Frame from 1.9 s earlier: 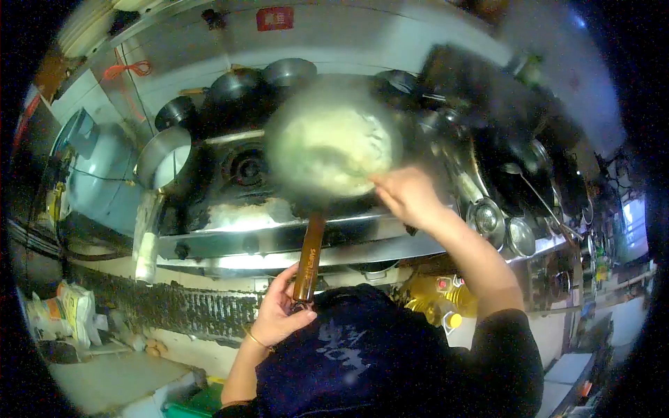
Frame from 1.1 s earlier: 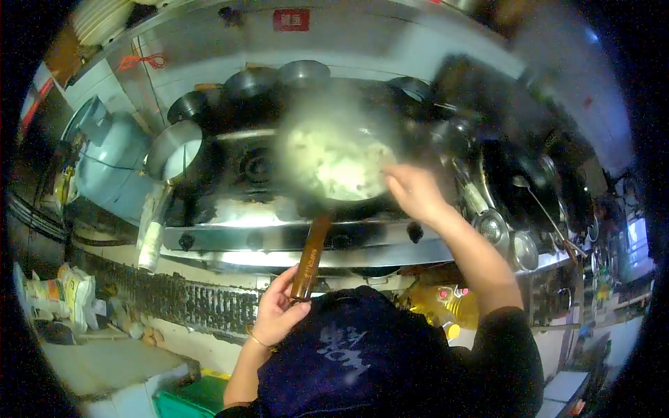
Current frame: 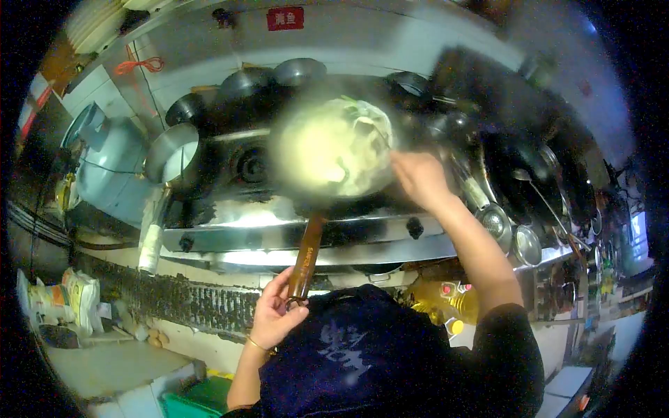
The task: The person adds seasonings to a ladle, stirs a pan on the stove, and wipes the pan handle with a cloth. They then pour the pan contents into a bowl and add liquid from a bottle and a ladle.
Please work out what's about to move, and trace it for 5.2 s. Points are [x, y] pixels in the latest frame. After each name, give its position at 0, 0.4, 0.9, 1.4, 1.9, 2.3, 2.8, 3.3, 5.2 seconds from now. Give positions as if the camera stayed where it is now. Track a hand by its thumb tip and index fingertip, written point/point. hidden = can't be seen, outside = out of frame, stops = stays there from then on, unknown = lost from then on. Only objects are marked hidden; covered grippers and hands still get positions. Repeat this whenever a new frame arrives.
long metal stirring spoon: [378, 134] [375, 158] [378, 182] [417, 156] hidden hidden hidden hidden hidden
left hand: [307, 310]/[293, 270] [308, 311]/[292, 272] [306, 308]/[292, 271] [276, 279]/[292, 271] [280, 331]/[281, 333] [314, 291]/[313, 292] [301, 342]/[295, 338] [302, 329]/[297, 326] unknown
right hand: [398, 167]/[393, 154] [392, 170]/[388, 160] [413, 202]/[404, 188] [432, 190]/[426, 174] [531, 258]/[526, 250] [504, 265]/[505, 259] [486, 254]/[500, 240] [434, 266]/[436, 267] outside

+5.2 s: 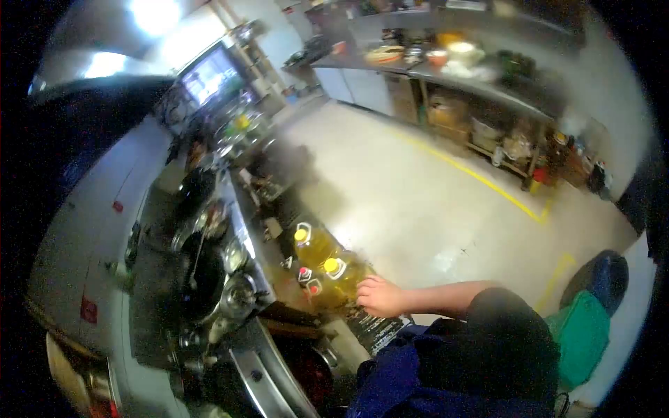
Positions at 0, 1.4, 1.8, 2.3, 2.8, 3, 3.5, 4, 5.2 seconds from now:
large cream and tan bowl: hidden [472, 75] [483, 65] [512, 61] [528, 74] [524, 68] hidden hidden [521, 75]
right hand: [379, 302]/[371, 297] [489, 103]/[485, 103] [496, 91]/[495, 89] [523, 81]/[522, 81] [535, 91]/[536, 96] [529, 90]/[527, 96] [453, 95]/[453, 101] [402, 157]/[407, 162] [403, 249]/[403, 254]

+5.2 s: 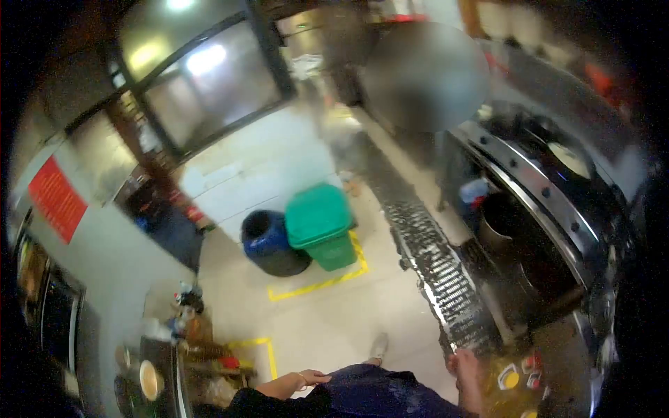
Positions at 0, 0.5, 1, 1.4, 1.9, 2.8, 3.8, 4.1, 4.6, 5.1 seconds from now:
pinkish-gray cloth: hidden hidden hidden hidden [464, 117] [467, 120] [497, 157] [520, 187] [528, 171] [544, 162]
left hand: [330, 378]/[327, 379] [327, 302]/[326, 299] [373, 276]/[372, 276] [419, 234]/[413, 235] [456, 132]/[456, 132] [460, 121]/[459, 120] [489, 163]/[494, 160] [502, 189]/[505, 188] [514, 154]/[513, 155] [539, 146]/[539, 147]
right hand: [457, 355]/[458, 352] [458, 364]/[462, 370] [492, 303]/[494, 312] [517, 273]/[518, 279] [506, 265]/[506, 274] [491, 214]/[492, 221] [502, 162]/[502, 158] [534, 185]/[532, 179] [551, 186]/[547, 184] [557, 186]/[561, 186]

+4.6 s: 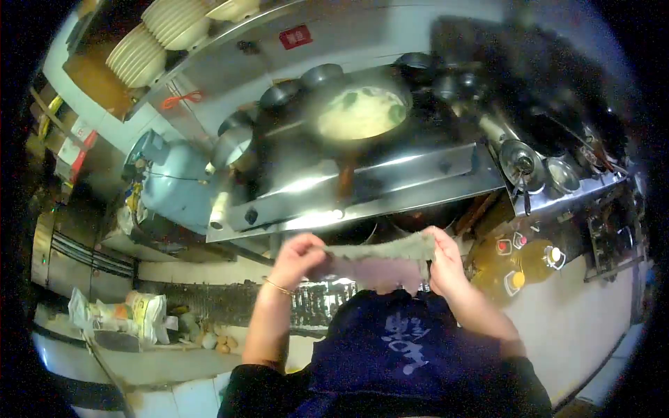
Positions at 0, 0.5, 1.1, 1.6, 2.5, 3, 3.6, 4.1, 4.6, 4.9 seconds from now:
black wok with wooden handle: [361, 110] [361, 110] [356, 113] [351, 110] [351, 111] [351, 114] [361, 115] [397, 152] [530, 322] [560, 391]
pinkish-gray cloth: [376, 262] [348, 172] [359, 180] [346, 162] [342, 184] [342, 161] [330, 171] [333, 214] [457, 378] outside
black chopsticks: [239, 150] [239, 150] [239, 150] [239, 150] [239, 150] [362, 78] [464, 201] [466, 234] [518, 410] outside
left hand: [324, 252]/[322, 250] [319, 160]/[318, 158] [354, 148]/[361, 146] [355, 164]/[362, 161] [352, 162]/[356, 164] [341, 170]/[349, 173] [336, 163]/[348, 159] [331, 220]/[348, 206] [452, 385]/[470, 369] outside/[535, 413]
right hand: [426, 236]/[417, 239] [391, 175]/[393, 165] [393, 185]/[393, 185] [253, 140]/[239, 129] [243, 165]/[238, 155] [348, 81]/[349, 89] [472, 235]/[473, 227] [478, 250]/[475, 245] outside/[518, 416] outside

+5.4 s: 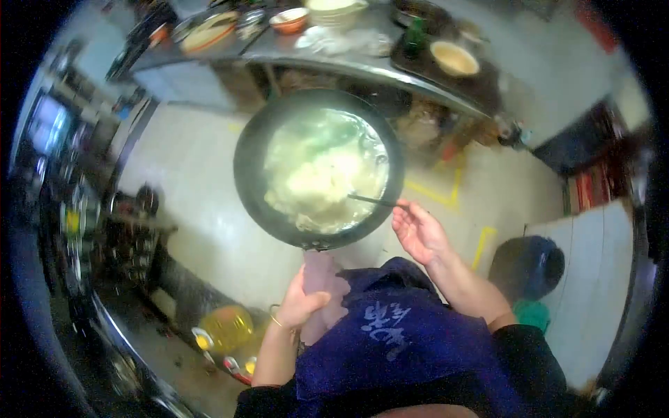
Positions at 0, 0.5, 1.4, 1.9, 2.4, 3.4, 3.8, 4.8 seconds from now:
black wok with wooden handle: [319, 169] [331, 168] [270, 147] [307, 112] [322, 109] [353, 117] [368, 122] [373, 127]
pinkish-gray cloth: [323, 293] [295, 286] [230, 225] [266, 202] [255, 198] [270, 198] [277, 198] [275, 195]
black chopsticks: [385, 203] [410, 198] [308, 180] [365, 153] [384, 150] [454, 180] [434, 225] [421, 209]
green plastic bottle: [415, 37] [415, 37] [370, 123] [497, 145] [494, 182] stops
left hand: [329, 299]/[329, 262] [297, 294]/[309, 255] [227, 237]/[243, 212] [259, 212]/[279, 187] [248, 206]/[282, 185] [269, 201]/[297, 180] [276, 202]/[305, 179] [275, 200]/[305, 180]
right hand: [417, 202]/[402, 205] [446, 215]/[431, 211] [370, 135]/[392, 124] [485, 142]/[506, 148] [398, 161]/[401, 160] [462, 216]/[456, 216] [444, 257]/[443, 260] [422, 227]/[425, 228]

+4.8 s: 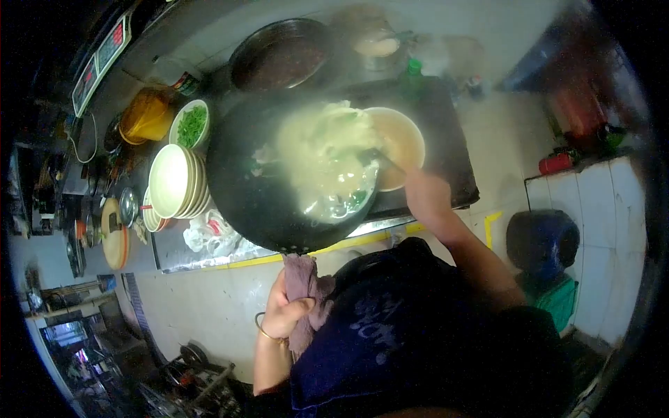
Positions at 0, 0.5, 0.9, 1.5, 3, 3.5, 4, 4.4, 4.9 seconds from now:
black wok with wooden handle: [294, 170] [299, 166] [299, 166] [304, 158] [305, 145] [303, 149] [299, 151] stops
pinkish-gray cloth: [306, 299] [306, 293] [305, 291] [306, 286] [316, 282] [312, 287] stops
black chopsticks: [391, 163] [412, 174] hidden hidden hidden hidden [348, 181] [374, 162] [377, 168]
left hand: [311, 303]/[307, 263] [309, 299]/[308, 261] [309, 297]/[310, 260] [316, 290]/[313, 253] [321, 284]/[319, 248] [322, 291]/[319, 251] [320, 289]/[317, 253] [319, 292]/[315, 258] [320, 291]/[317, 261]
right hand: [408, 179]/[410, 175] [429, 193]/[432, 193] [444, 196]/[447, 196] [473, 204]/[472, 200] [417, 191]/[421, 193] [435, 194]/[439, 196] [368, 197]/[373, 196] [389, 188]/[392, 187] [395, 196]/[396, 193]

